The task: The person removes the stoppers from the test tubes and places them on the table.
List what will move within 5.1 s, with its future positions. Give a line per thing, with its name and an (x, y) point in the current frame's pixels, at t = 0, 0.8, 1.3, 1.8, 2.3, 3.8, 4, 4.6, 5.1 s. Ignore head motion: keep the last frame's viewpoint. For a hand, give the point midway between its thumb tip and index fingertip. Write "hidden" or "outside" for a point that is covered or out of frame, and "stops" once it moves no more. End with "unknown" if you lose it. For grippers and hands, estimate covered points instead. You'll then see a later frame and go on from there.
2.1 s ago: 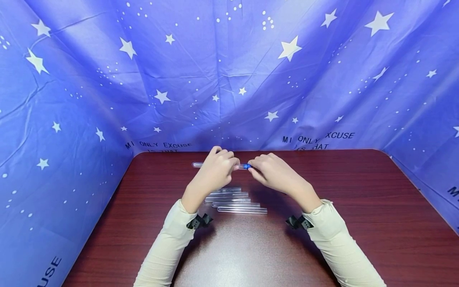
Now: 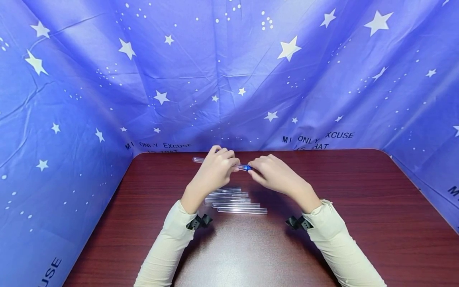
right hand: (257, 173) (256, 173) (256, 172) (255, 172) (255, 172) (254, 170) (254, 169) (254, 167) (257, 164)

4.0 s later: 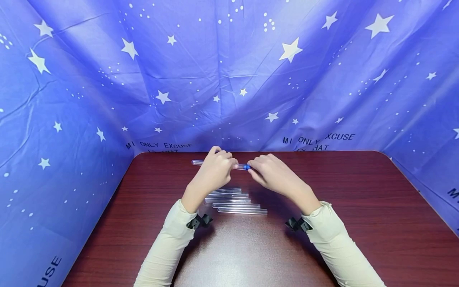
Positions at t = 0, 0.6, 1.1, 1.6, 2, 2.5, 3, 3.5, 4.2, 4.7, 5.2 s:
clear test tube: (219, 165) (219, 162) (220, 159) (221, 158) (222, 157) (223, 157) (224, 156) (225, 157) (225, 158) stops
blue stopper: (247, 167) (247, 166) (248, 162) (250, 161) (250, 161) (253, 162) stops
left hand: (241, 166) (242, 165) (245, 160) (246, 158) (247, 158) (247, 158) (249, 158) (251, 158) stops
right hand: (255, 170) (255, 167) (258, 164) (259, 163) (259, 164) (260, 165) (259, 165) (261, 165) stops

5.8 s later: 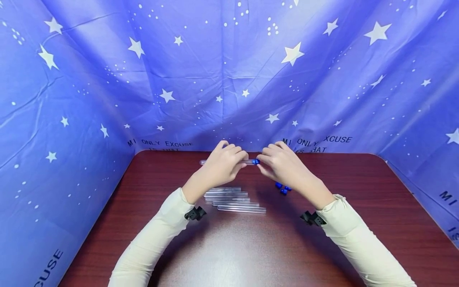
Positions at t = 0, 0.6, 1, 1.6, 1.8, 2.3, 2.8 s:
clear test tube: (228, 162) (221, 165) (219, 171) (217, 180) (217, 182) stops
blue stopper: (257, 162) (266, 166) (272, 176) (279, 190) (281, 193) (284, 197) (285, 198)
left hand: (252, 162) (244, 166) (240, 173) (236, 182) (236, 184) stops
right hand: (266, 163) (275, 168) (281, 179) (289, 193) (291, 196) (294, 200) (294, 200)

